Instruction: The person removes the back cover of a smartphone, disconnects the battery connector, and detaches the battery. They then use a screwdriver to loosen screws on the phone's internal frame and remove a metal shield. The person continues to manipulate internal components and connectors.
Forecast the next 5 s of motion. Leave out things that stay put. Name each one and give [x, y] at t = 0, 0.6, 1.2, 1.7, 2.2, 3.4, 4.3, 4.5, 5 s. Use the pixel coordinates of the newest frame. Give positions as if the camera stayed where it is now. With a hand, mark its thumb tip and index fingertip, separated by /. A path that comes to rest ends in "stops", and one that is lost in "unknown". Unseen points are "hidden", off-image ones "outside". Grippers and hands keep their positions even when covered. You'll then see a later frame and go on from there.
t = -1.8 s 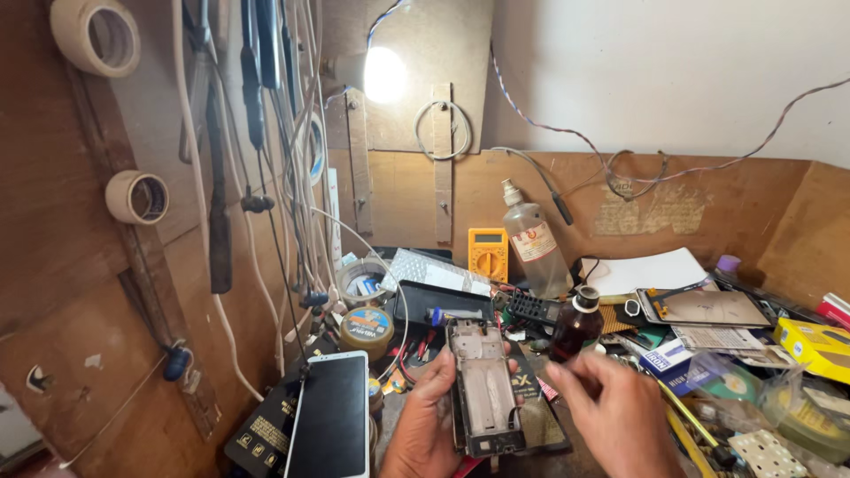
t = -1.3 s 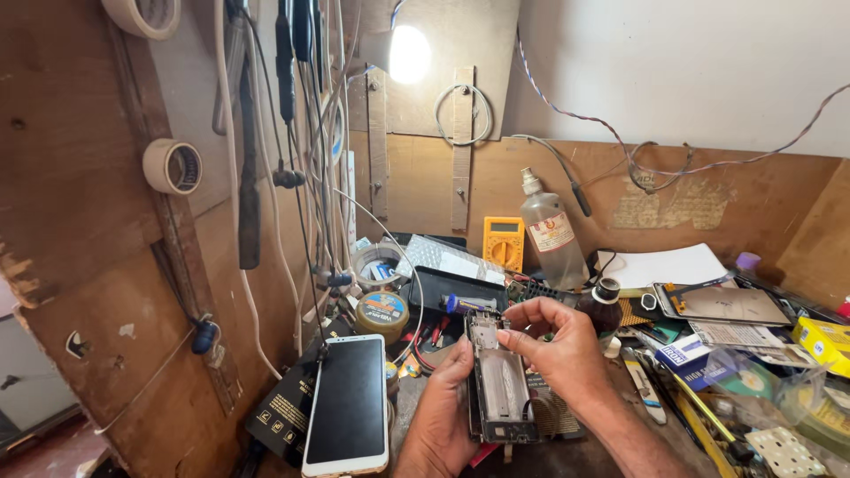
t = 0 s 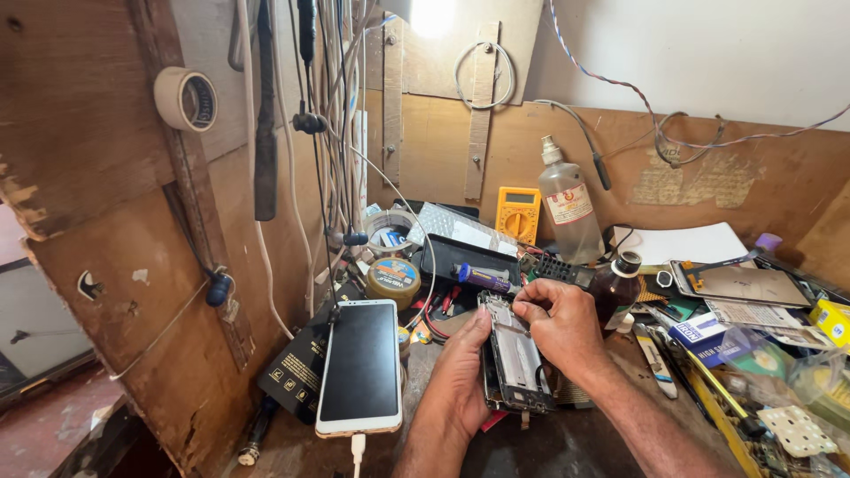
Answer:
yellow precision screwdriver: [715, 382] [715, 382] [715, 382] hidden hidden [602, 326] [521, 314] stops
small thin metal pin: [511, 304] [513, 306] [595, 370] [595, 370] [595, 370] [595, 370] hidden hidden hidden
left hand: [483, 310]/[505, 307] [484, 310]/[506, 309] [481, 305]/[513, 312] [482, 304]/[519, 312] [478, 304]/[519, 313] [466, 309]/[522, 318] [470, 308]/[497, 293] [470, 310]/[498, 298] [467, 315]/[494, 301]
right hand: [518, 304]/[520, 300] [520, 307]/[522, 305] [725, 340]/[725, 333] [677, 374]/[680, 369] [674, 358]/[683, 352] [612, 343]/[605, 322] [531, 328]/[531, 319] stops

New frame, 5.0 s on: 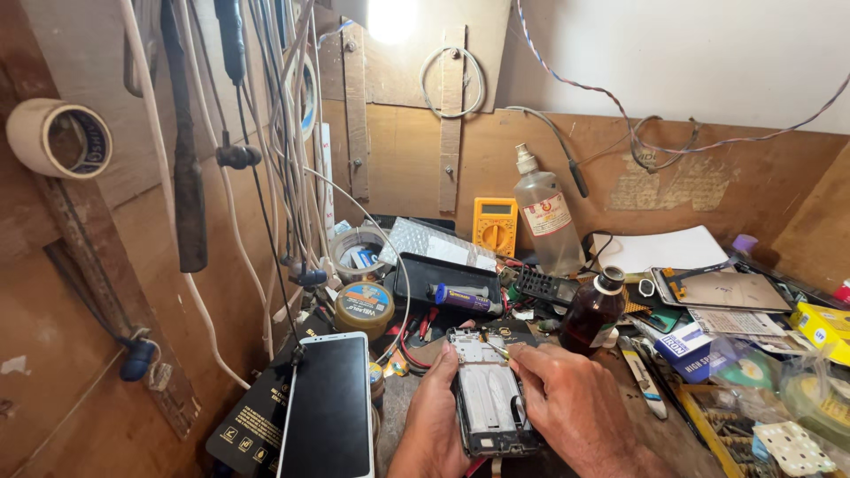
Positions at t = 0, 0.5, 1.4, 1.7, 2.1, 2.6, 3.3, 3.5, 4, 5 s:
brown bottle: [594, 312] [594, 312] [595, 297] [537, 301] [514, 306] [506, 307] stops
yellow precision screwdriver: [505, 352] [583, 393] [631, 432] stops
left hand: [447, 346]/[475, 328] [440, 343]/[491, 341] [447, 341]/[499, 342] [441, 344]/[500, 346] [443, 344]/[494, 343] stops
right hand: [515, 364]/[510, 347] [580, 396]/[587, 378] [561, 313]/[589, 276] [552, 335]/[522, 273] [541, 312]/[490, 281] [531, 308]/[485, 286] [530, 317]/[482, 291] [528, 315]/[481, 289] [533, 308]/[486, 280] [536, 307]/[487, 278]

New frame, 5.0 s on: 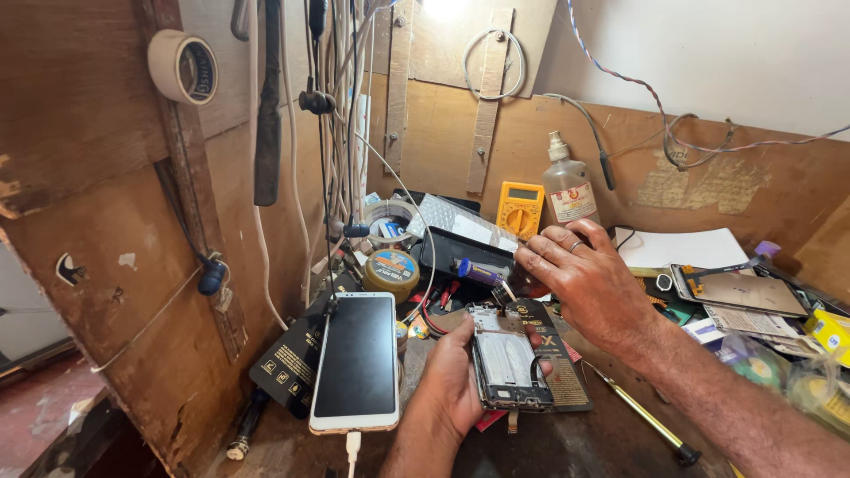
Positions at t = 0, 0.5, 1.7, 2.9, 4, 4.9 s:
brown bottle: [537, 279] [537, 279] [617, 234] [607, 291] stops
yellow precision screwdriver: [643, 412] [643, 412] [643, 412] [643, 412] [673, 392] [698, 401]
small thin metal pin: hidden hidden hidden [589, 368] hidden [600, 345]
left hand: [470, 311]/[518, 314] [472, 311]/[519, 313] [466, 311]/[520, 319] [475, 310]/[533, 324] stops
right hand: [565, 281]/[521, 248] [567, 284]/[523, 251] [587, 251]/[608, 216] [621, 325]/[647, 303] [652, 428]/[669, 420] [617, 346]/[619, 339]

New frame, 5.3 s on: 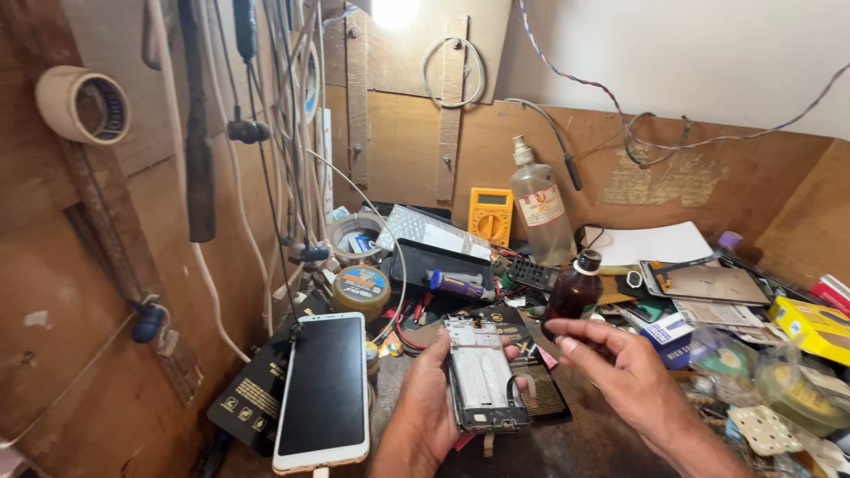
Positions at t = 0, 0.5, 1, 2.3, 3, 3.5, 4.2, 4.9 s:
small thin metal pin: [550, 337] [535, 348] [510, 336] [492, 332] [489, 334] [488, 334] [487, 333] [494, 333]
left hand: [443, 326]/[505, 335] [444, 327]/[502, 330] [446, 327]/[502, 333] [449, 328]/[480, 330] stops
right hand: [568, 348]/[552, 331] [551, 344]/[545, 345] [520, 336]/[518, 331] [496, 334]/[499, 331] [493, 337]/[497, 335] [494, 338]/[497, 333] [492, 335]/[498, 333] [501, 338]/[505, 332]

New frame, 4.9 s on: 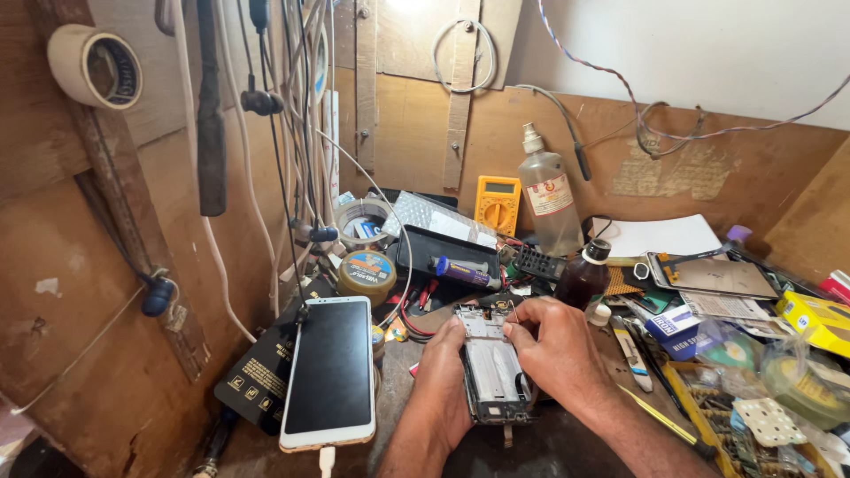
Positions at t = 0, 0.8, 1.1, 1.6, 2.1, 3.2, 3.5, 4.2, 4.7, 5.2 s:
small thin metal pin: [503, 321] [501, 322] [500, 322] [499, 319] [506, 317] [493, 314] [505, 322] [504, 304] [528, 298] hidden
right hand: [510, 327]/[514, 322] [513, 323]/[511, 318] [506, 325]/[511, 323] [504, 320]/[511, 321] [510, 323]/[515, 318] [500, 318]/[503, 317] [512, 326]/[517, 322] [512, 308]/[514, 302] [532, 299]/[540, 298] [542, 312]/[543, 290]

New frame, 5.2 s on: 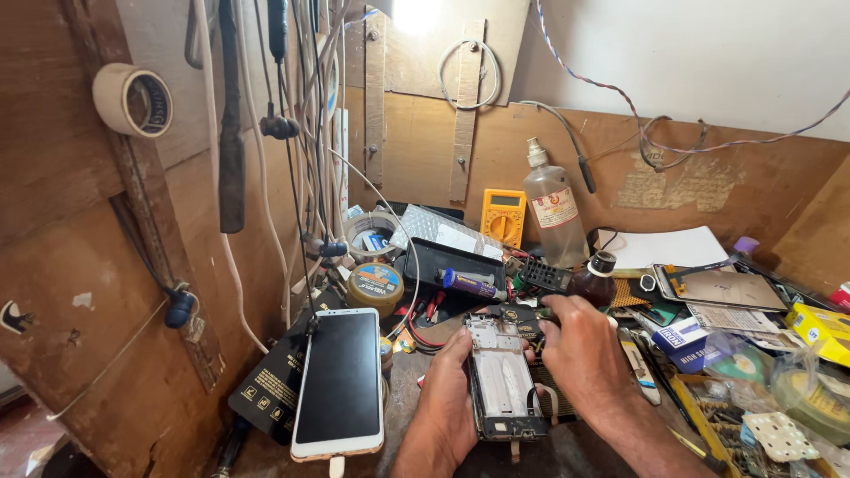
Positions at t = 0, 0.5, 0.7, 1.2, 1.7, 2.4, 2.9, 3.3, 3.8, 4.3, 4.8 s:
disassembled smartphone: [503, 378] [503, 377] [503, 378] [502, 374] [500, 375] [494, 348] [494, 344] [502, 345] [504, 348] [509, 351] [515, 351]
left hand: [465, 330]/[503, 321] [466, 326]/[503, 321] [466, 326]/[500, 321] [464, 326]/[491, 323] [463, 325]/[488, 321] [455, 314]/[472, 301] [454, 310]/[468, 297] [454, 309]/[467, 288] [452, 311]/[459, 283] [462, 309]/[472, 284] [472, 314]/[475, 280]
right hand: [545, 322]/[546, 300] [518, 313]/[517, 296] [506, 316]/[508, 305] [514, 335]/[518, 326] [504, 341]/[509, 331] [495, 398]/[552, 348] [492, 390]/[546, 343] [514, 387]/[565, 351] [518, 390]/[571, 359] [507, 408]/[571, 357] [513, 410]/[573, 361]

